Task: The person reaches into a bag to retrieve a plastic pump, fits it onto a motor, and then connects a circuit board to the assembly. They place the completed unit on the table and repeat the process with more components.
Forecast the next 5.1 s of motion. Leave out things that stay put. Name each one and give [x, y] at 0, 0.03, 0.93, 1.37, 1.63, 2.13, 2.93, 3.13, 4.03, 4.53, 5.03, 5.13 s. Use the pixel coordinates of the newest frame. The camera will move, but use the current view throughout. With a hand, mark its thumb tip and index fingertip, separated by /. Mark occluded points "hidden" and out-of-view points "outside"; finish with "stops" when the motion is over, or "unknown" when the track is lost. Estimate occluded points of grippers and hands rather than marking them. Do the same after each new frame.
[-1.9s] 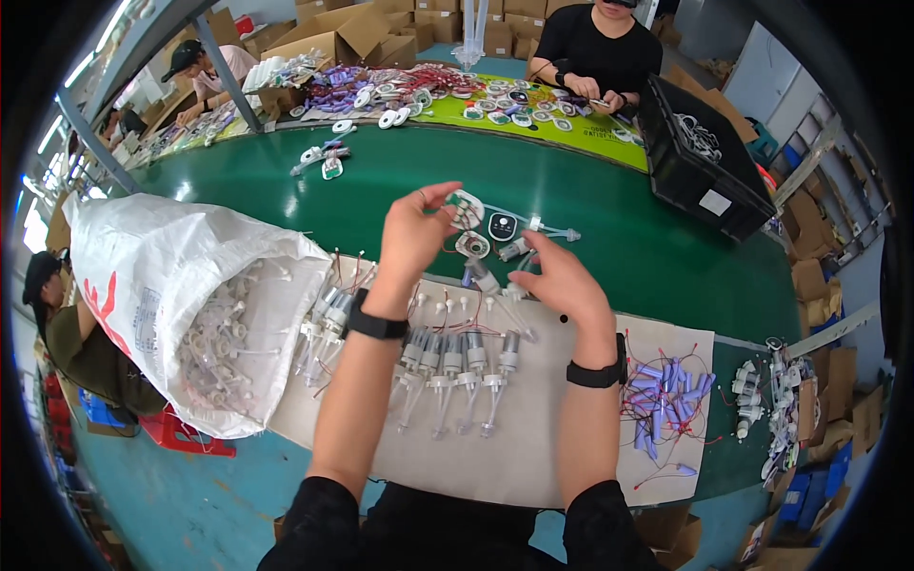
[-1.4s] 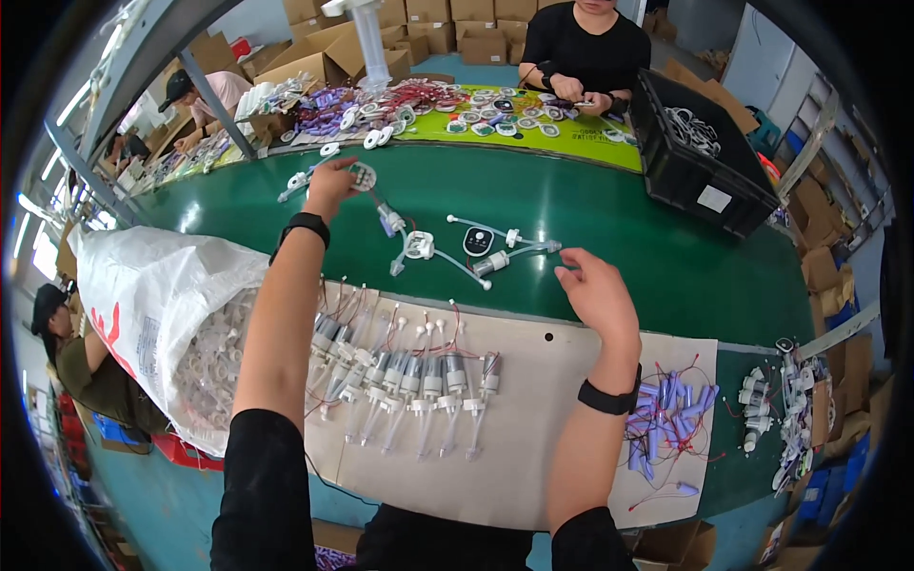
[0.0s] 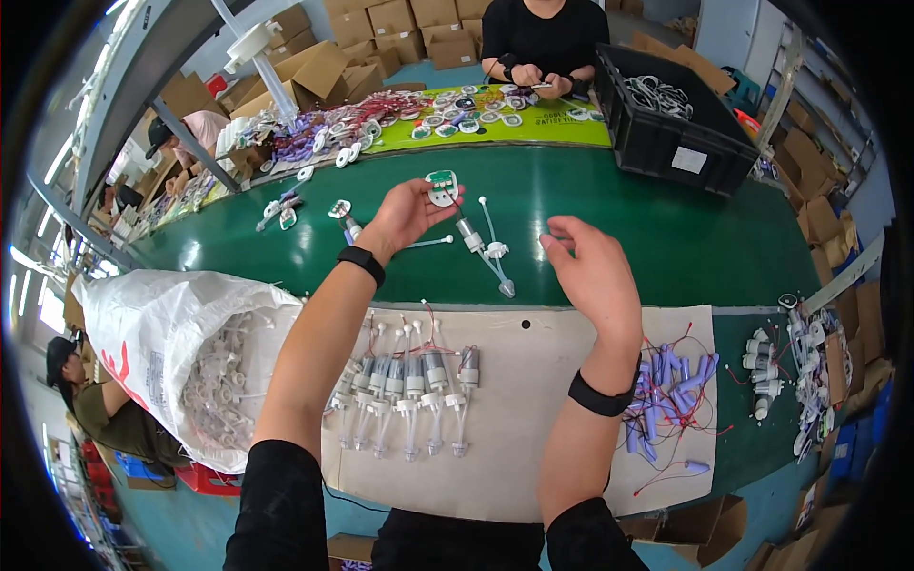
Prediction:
pump assembly with green circuit board: [470, 234] [471, 234] [466, 210] [495, 161] [570, 130] stops
left hand: [432, 183]/[454, 184] [431, 184]/[453, 184] [448, 149]/[461, 151] [498, 117]/[497, 116] [460, 142]/[457, 138] [404, 326]/[404, 298] [431, 337]/[440, 317] [432, 346]/[445, 328] [433, 349]/[447, 335] [439, 354]/[452, 340] stops
right hand: [550, 240]/[558, 224] [550, 240]/[558, 224] [574, 245]/[581, 229] [563, 250]/[570, 235] [567, 249]/[576, 231] [527, 273]/[544, 242] [496, 326]/[495, 301] [502, 327]/[498, 302] [506, 328]/[498, 307] stops

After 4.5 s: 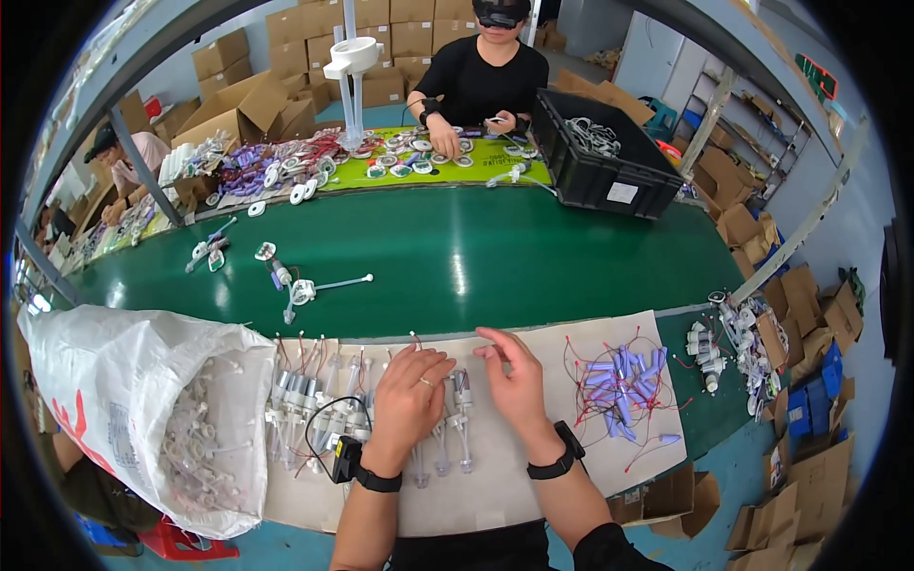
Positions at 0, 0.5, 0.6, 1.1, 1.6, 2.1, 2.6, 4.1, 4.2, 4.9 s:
left hand: [437, 379]/[451, 363] [439, 379]/[453, 366] [439, 379]/[453, 367] [437, 378]/[453, 367] [439, 377]/[454, 367] [439, 383]/[453, 374] [397, 356]/[406, 335] [465, 418]/[475, 403] [463, 418]/[473, 403] [475, 414]/[477, 401]
right hand: [491, 350]/[483, 332] [488, 352]/[480, 333] [488, 352]/[480, 334] [485, 353]/[477, 334] [485, 353]/[477, 334] [484, 358]/[476, 338] [490, 347]/[483, 324] [616, 407]/[623, 380] [643, 397]/[649, 373] [720, 355]/[732, 353]

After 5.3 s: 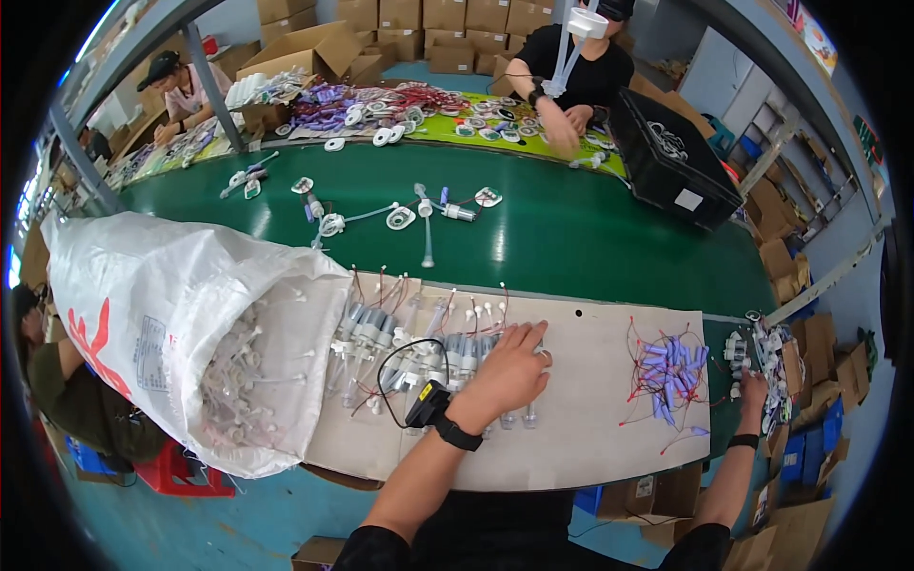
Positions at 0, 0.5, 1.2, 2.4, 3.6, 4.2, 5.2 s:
small motor with white head and red wire: [751, 368] [775, 353] [563, 309] [562, 317] [562, 314] [576, 316] [582, 317]
left hand: [540, 376]/[542, 364] [539, 376]/[542, 363] [544, 350]/[539, 329] [521, 322]/[527, 322] [497, 311]/[501, 310] [516, 313]/[520, 307] [523, 313]/[525, 309]
right hand: [744, 364]/[743, 373] [791, 344]/[784, 340] [551, 320]/[560, 299] [555, 328]/[557, 306] [554, 325]/[566, 302] [572, 321]/[578, 298] [575, 323]/[583, 301]

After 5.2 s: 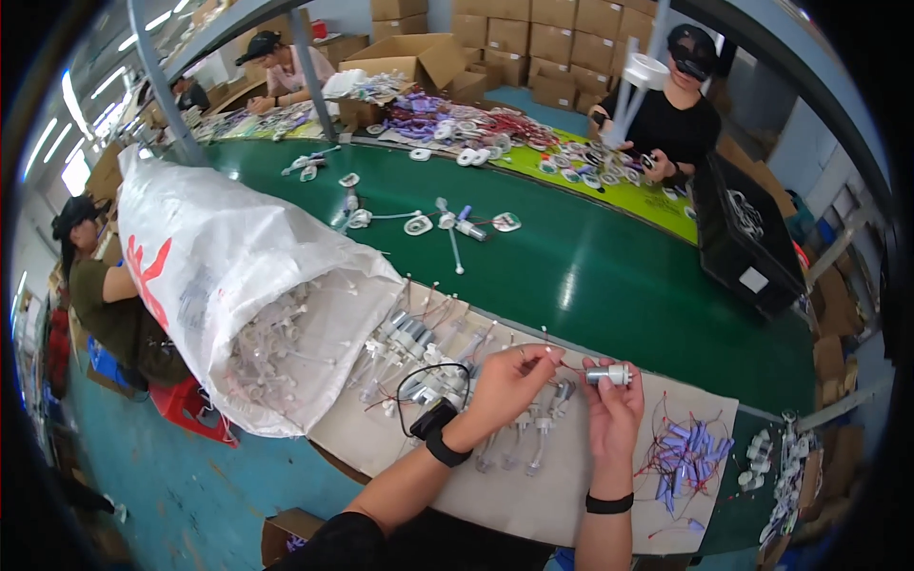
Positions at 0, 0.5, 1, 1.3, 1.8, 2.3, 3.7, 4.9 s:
small motor with white head and red wire: [610, 375] [613, 363] [612, 363] [616, 364] [619, 372] [625, 369] [628, 356] [626, 357]
motor and pump assembly with tubes and wires: hidden hidden hidden hidden hidden hidden [184, 282] [336, 384]
left hand: [551, 357]/[555, 354] [546, 350]/[540, 337] [526, 282]/[517, 270] [562, 317]/[557, 294] [561, 361]/[567, 346] [563, 354]/[567, 337] [215, 387]/[179, 369] [316, 349]/[339, 340]
right hand: [601, 380]/[616, 359] [604, 369]/[619, 353] [605, 362]/[617, 354] [604, 370]/[623, 355] [608, 381]/[627, 360] [627, 374]/[634, 357] [632, 359]/[636, 343] [629, 361]/[633, 346]

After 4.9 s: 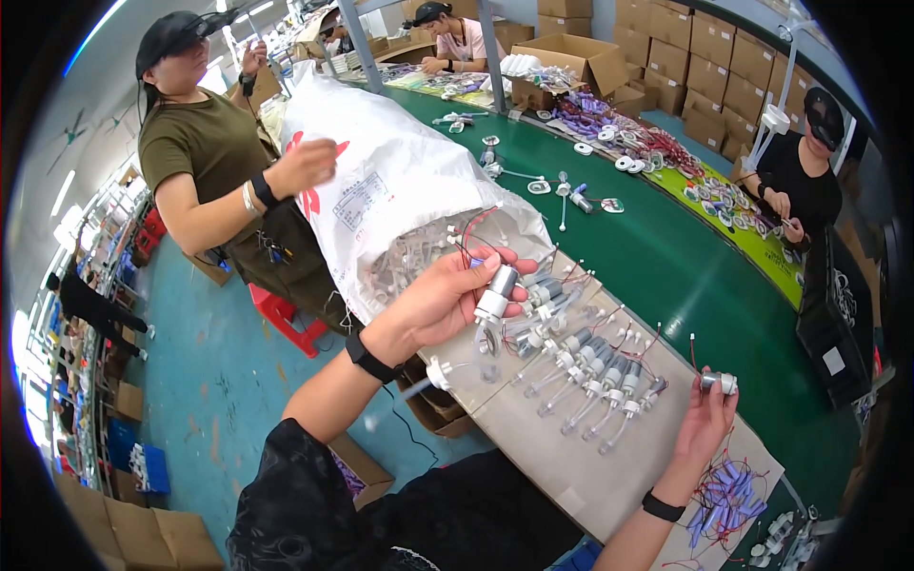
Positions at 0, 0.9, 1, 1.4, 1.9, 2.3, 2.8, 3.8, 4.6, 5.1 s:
small motor with white head and red wire: [718, 383] [722, 381] [722, 381] [717, 382] [711, 383] [709, 384] [710, 383] [703, 383] [691, 388] [686, 388]
motor and pump assembly with tubes and wires: [497, 293] [481, 258] [479, 254] [454, 200] [464, 198] [472, 211] [484, 186] [611, 147] [736, 179] [756, 181]
left hand: [492, 258]/[514, 258] [476, 223]/[492, 225] [473, 218]/[488, 219] [446, 164]/[463, 160] [456, 156]/[473, 156] [471, 163]/[485, 169] [491, 141]/[504, 147] [634, 122]/[640, 130] [753, 163]/[754, 170] [768, 165]/[770, 172]
right hand: [720, 386]/[727, 376] [722, 386]/[729, 373] [722, 386]/[729, 373] [720, 384]/[726, 373] [713, 383]/[720, 374] [711, 383]/[718, 374] [712, 383]/[720, 373] [700, 385]/[711, 378] [687, 388]/[698, 381] [680, 388]/[691, 381]

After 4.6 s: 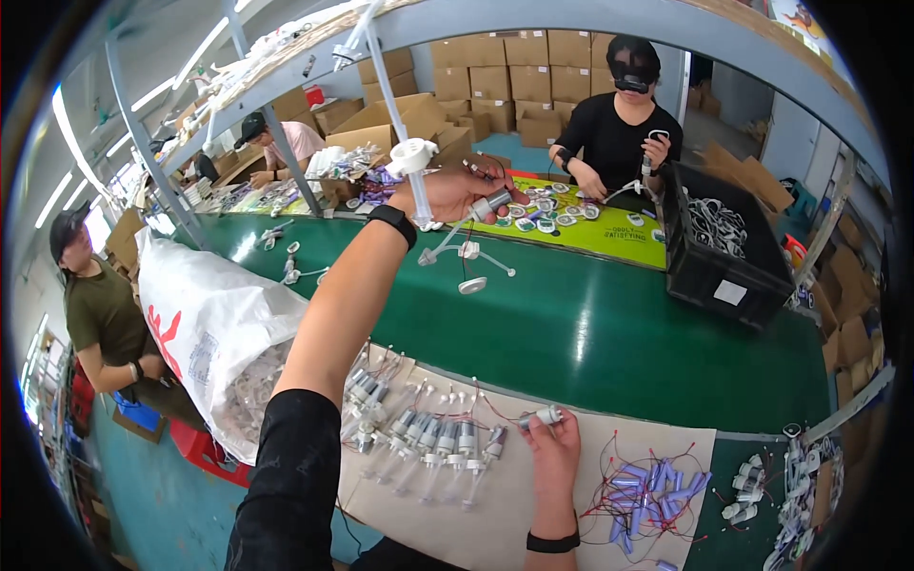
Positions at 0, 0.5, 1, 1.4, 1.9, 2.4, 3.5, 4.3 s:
small motor with white head and red wire: [543, 418] [537, 421] [513, 428] [510, 436] [508, 438] [504, 441] [510, 440] [514, 437]
motor and pump assembly with tubes and wires: [490, 206] [534, 185] [550, 171] [572, 184] [577, 193] [568, 225] [565, 229] [567, 158]
left hand: [504, 177]/[509, 184] [543, 161]/[549, 167] [558, 162]/[560, 159] [575, 164]/[578, 166] [578, 174]/[581, 174] [579, 214]/[575, 206] [560, 214]/[565, 201] [576, 162]/[574, 166]
right hand: [534, 421]/[550, 407] [526, 424]/[542, 411] [500, 436]/[520, 425] [495, 445]/[513, 428] [494, 444]/[517, 429] [491, 448]/[515, 431] [493, 448]/[517, 429] [501, 444]/[519, 430]

